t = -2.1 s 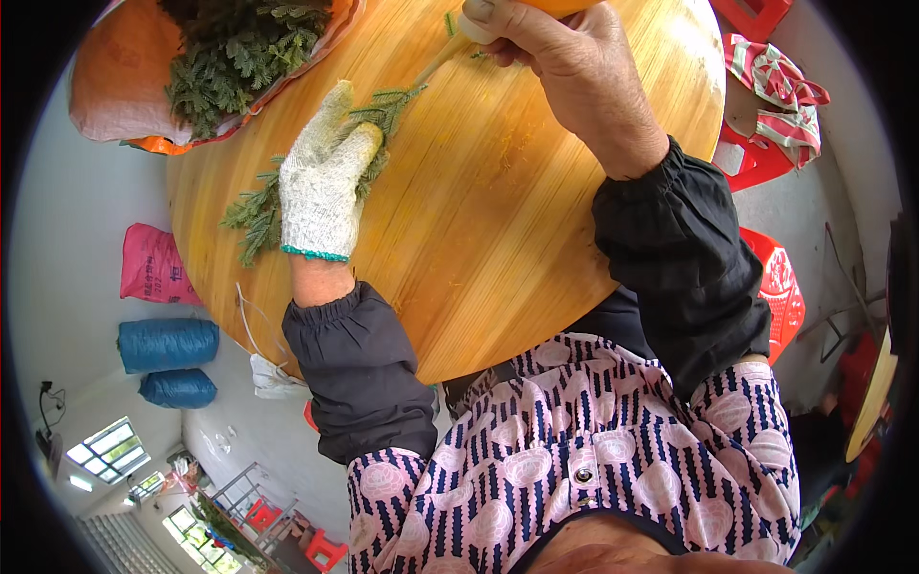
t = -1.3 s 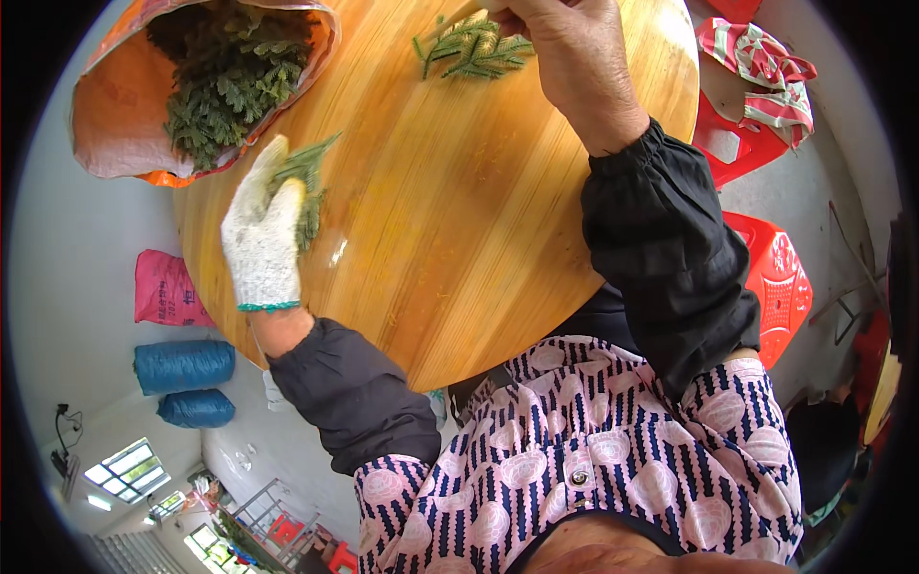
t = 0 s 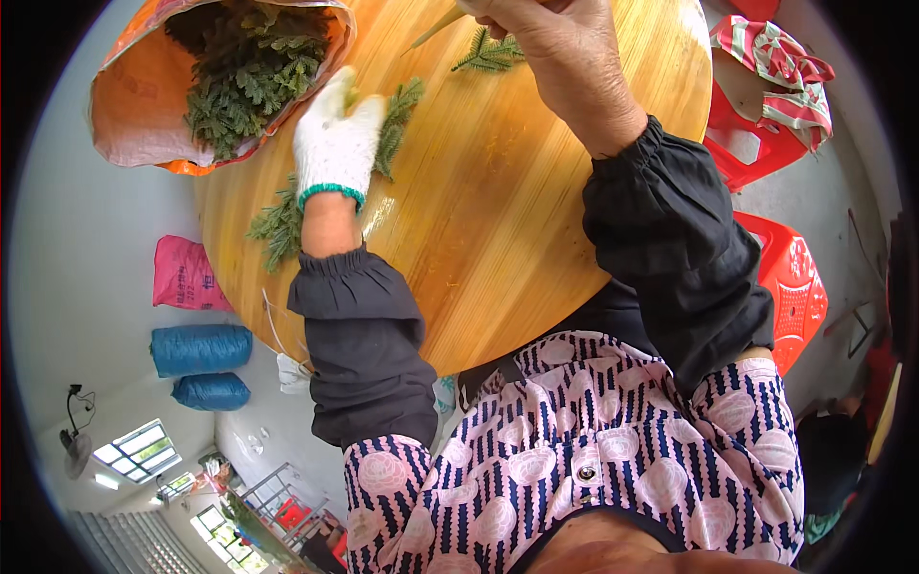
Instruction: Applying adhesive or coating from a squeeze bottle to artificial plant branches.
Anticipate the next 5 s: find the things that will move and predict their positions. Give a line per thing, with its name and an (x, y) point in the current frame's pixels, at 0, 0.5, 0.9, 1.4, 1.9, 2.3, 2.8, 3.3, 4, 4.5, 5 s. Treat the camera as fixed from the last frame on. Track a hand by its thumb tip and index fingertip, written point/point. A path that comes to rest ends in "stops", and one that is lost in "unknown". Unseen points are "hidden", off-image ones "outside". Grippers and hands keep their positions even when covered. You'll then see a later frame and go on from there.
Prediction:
yellow squeeze bottle: (462, 10) (503, 14) (479, 48) (492, 58) (478, 84) (482, 85) (484, 95) (481, 84) (491, 44) (504, 28) (500, 24)
artificial fir sprig: (395, 122) (380, 134) (383, 123) (368, 115) (362, 117) (349, 123) (340, 126) (346, 126) (339, 124) (334, 131) (328, 137)
left hand: (372, 97)/(348, 73) (344, 125)/(331, 99) (361, 130)/(347, 108) (366, 125)/(344, 105) (362, 127)/(340, 108) (351, 127)/(327, 108) (339, 135)/(324, 121) (348, 128)/(341, 111) (331, 136)/(327, 119) (322, 142)/(318, 125) (313, 151)/(310, 132)
right hand: outside (427, 38)/(435, 1) (419, 113)/(402, 57) (471, 72)/(415, 52) (426, 151)/(385, 90) (432, 151)/(399, 81) (429, 180)/(411, 63) (426, 147)/(405, 79) (434, 110)/(427, 44) (448, 84)/(442, 41) (442, 75)/(437, 36)

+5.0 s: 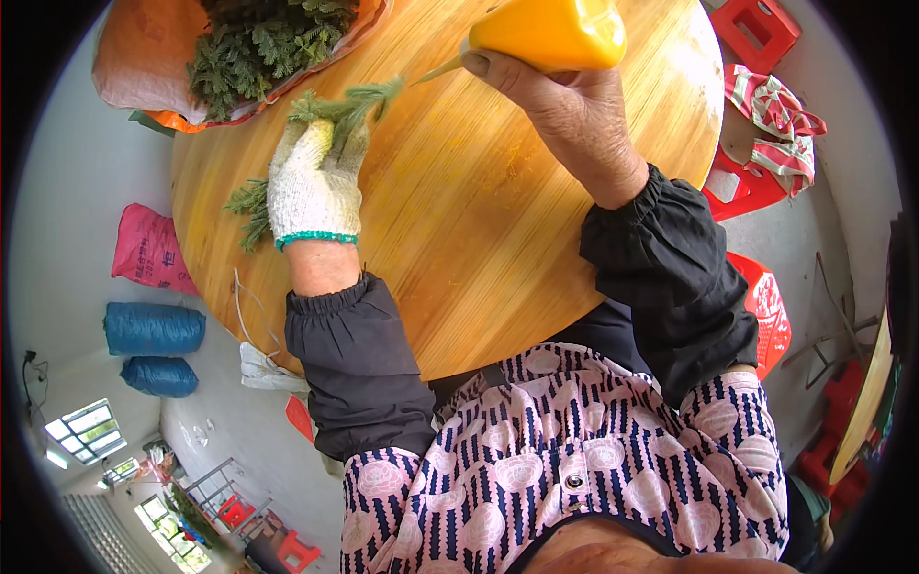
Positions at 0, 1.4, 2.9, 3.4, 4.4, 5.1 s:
yellow squeeze bottle: (549, 32) (646, 24) (677, 58) (579, 135) (555, 150) (550, 161)
artificial fir sprig: hidden (528, 65) (455, 136) (438, 169) (450, 195) (440, 194)
left hand: (316, 123)/(316, 104) (201, 208)/(182, 196) (443, 87)/(414, 65) (373, 159)/(358, 136) (392, 189)/(382, 157) (381, 190)/(371, 161)
right hand: (480, 67)/(483, 28) outside (625, 26)/(628, 31) (502, 168)/(516, 107) (492, 193)/(496, 134) (487, 205)/(487, 141)

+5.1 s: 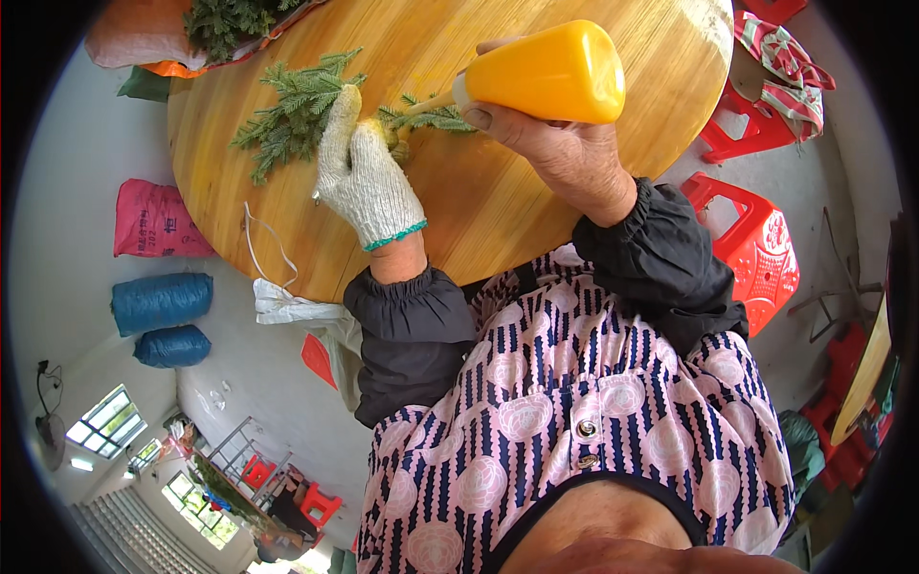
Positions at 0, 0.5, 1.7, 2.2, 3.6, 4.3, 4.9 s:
yellow squeeze bottle: (546, 76) (556, 88) (593, 151) (614, 154) (638, 129) (634, 120) (637, 98)
artificial fir sprig: (427, 118) (421, 123) (405, 145) (406, 141) hidden hidden hidden
small bunch of fir sprigs: (294, 112) (294, 112) (294, 112) (294, 112) (281, 105) (179, 212) (333, 342)
left hand: (364, 121)/(352, 93) (352, 131)/(338, 101) (333, 142)/(314, 111) (330, 142)/(311, 112) (330, 76)/(274, 75) (167, 211)/(170, 189) (330, 326)/(334, 320)
right hand: (478, 124)/(474, 57) (488, 130)/(487, 67) (526, 178)/(535, 124) (545, 175)/(562, 123) (615, 140)/(600, 98) (610, 129)/(589, 93) (635, 101)/(594, 75)

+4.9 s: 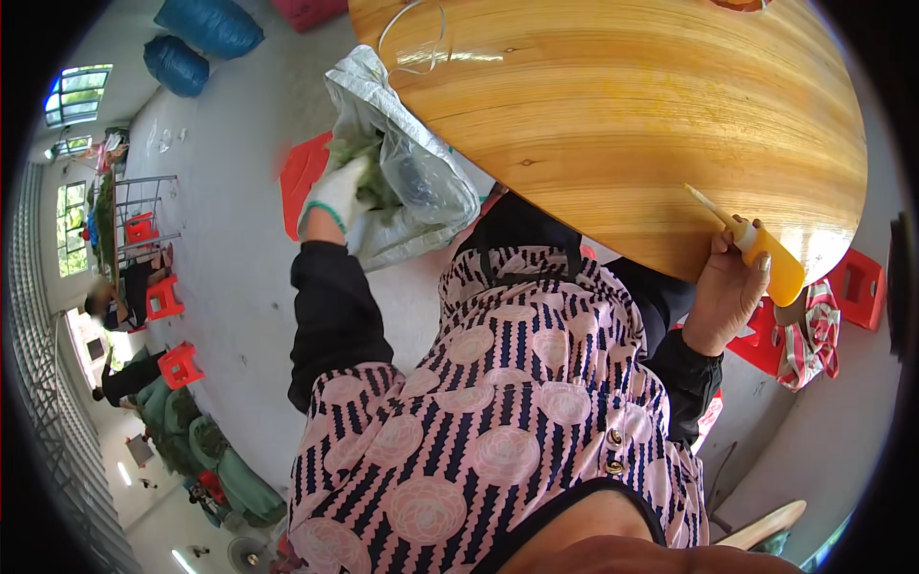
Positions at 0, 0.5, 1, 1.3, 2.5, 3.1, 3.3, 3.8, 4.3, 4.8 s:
yellow squeeze bottle: (768, 260) (812, 248) (838, 151) (825, 150) (835, 182) (837, 190) (834, 187) (844, 217) stops
small bunch of fir sprigs: (362, 169) (379, 177) hidden hidden hidden hidden hidden hidden hidden hidden
large bunch of fir sprigs: hidden hidden hidden hidden hidden outside outside (790, 112) (753, 154) (753, 154)
artificial fir sprig: hidden hidden hidden hidden hidden hidden hidden hidden (574, 34) (665, 206)
left hand: (365, 155)/(368, 155) (349, 157)/(349, 145) (361, 155)/(366, 143) (395, 166)/(398, 169) (348, 71)/(367, 44) outside outside (698, 49)/(688, 47) (580, 56)/(602, 73) (645, 238)/(636, 239)
right hand: (769, 260)/(759, 222) (814, 247)/(799, 206) (842, 139)/(832, 126) (826, 144)/(812, 133) (835, 174)/(829, 162) (843, 178)/(830, 167) (841, 174)/(827, 161) (854, 206)/(842, 190) (850, 236)/(832, 168) (839, 209)/(831, 185)

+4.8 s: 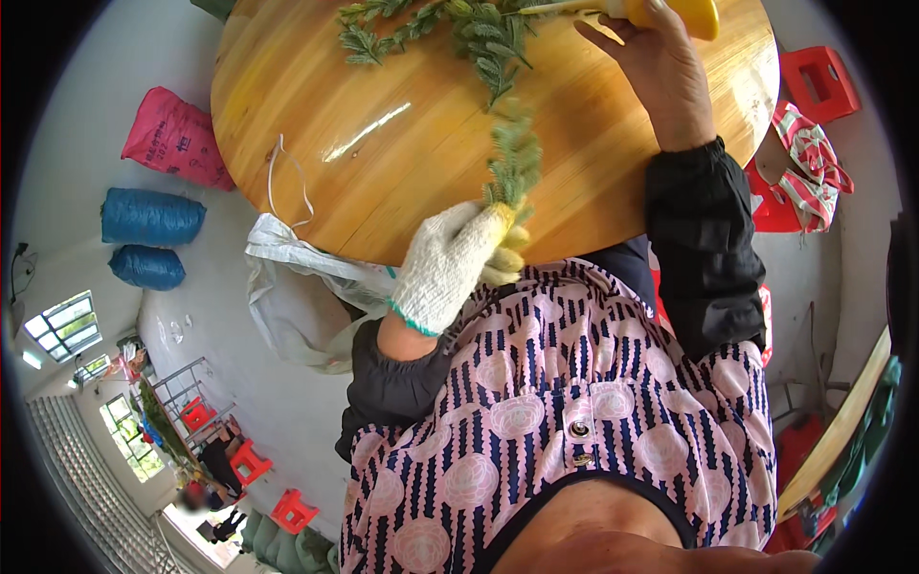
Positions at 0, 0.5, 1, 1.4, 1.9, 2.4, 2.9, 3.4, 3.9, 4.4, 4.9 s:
yellow squeeze bottle: (669, 11) (689, 122) (681, 130) (675, 134) (606, 135) (600, 141) (546, 147) (548, 150) (576, 141) (555, 142) (569, 132)
artificial fir sprig: (513, 161) (433, 143) (451, 147) (449, 146) (432, 143) (426, 149) (425, 149) (423, 149) (416, 153) (418, 154) (408, 159)
left hand: (496, 207)/(509, 207) (438, 192)/(406, 164) (417, 129)/(392, 80) (435, 120)/(410, 86) (394, 152)/(384, 125) (376, 151)/(383, 128) (381, 169)/(374, 136) (378, 170)/(375, 140) (371, 172)/(371, 144) (374, 173)/(370, 145) (364, 178)/(362, 151)
right hand: (660, 7)/outside (684, 121)/(659, 90) (680, 130)/(653, 99) (673, 134)/(648, 98) (586, 145)/(566, 101) (567, 149)/(555, 104) (492, 168)/(503, 117) (497, 168)/(505, 121) (527, 153)/(535, 114) (498, 161)/(508, 117) (525, 143)/(528, 114)

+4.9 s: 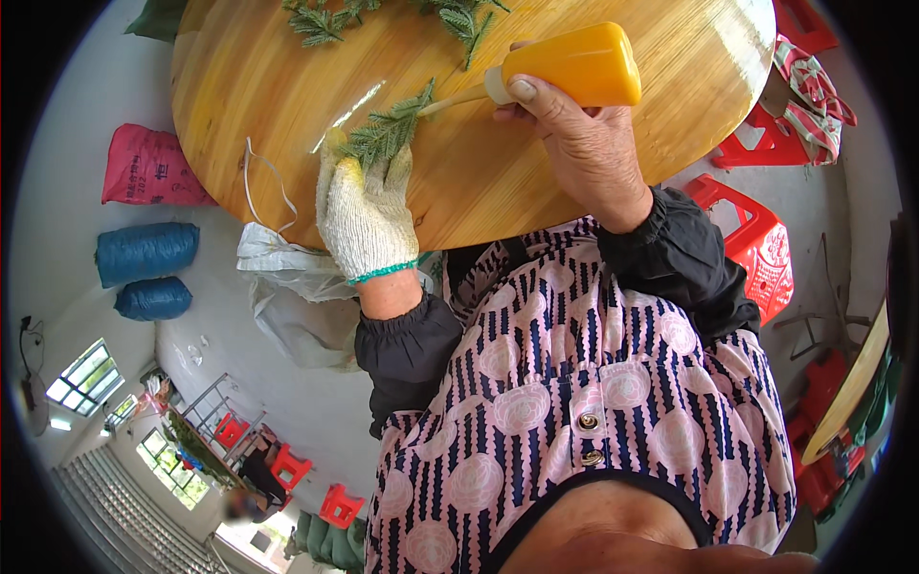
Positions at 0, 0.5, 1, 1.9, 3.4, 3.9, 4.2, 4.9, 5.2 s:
yellow squeeze bottle: (569, 69) (581, 54) (576, 46) (569, 41) (638, 31) (623, 31) (628, 31) (497, 50) (453, 49)
artificial fir sprig: (389, 129) (387, 131) (384, 130) (425, 95) (392, 58) stops
artificial fir sprig: (316, 23) (316, 23) (316, 23) (316, 23) (316, 23) (301, 49) (377, 117) (400, 100) (389, 103)
left hand: (344, 160)/(337, 131) (341, 160)/(341, 135) (339, 162)/(339, 138) (408, 125)/(401, 81) (372, 83)/(360, 29) (296, 58)/(267, 50) (368, 156)/(337, 133) (402, 110)/(315, 88) (404, 112)/(305, 93)
right hand: (520, 88)/(517, 56) (539, 68)/(536, 46) (530, 59)/(525, 44) (513, 54)/(512, 41) (614, 19)/outside (595, 26)/(575, 1) (603, 25)/outside (435, 101)/(435, 40) (402, 115)/(391, 59)

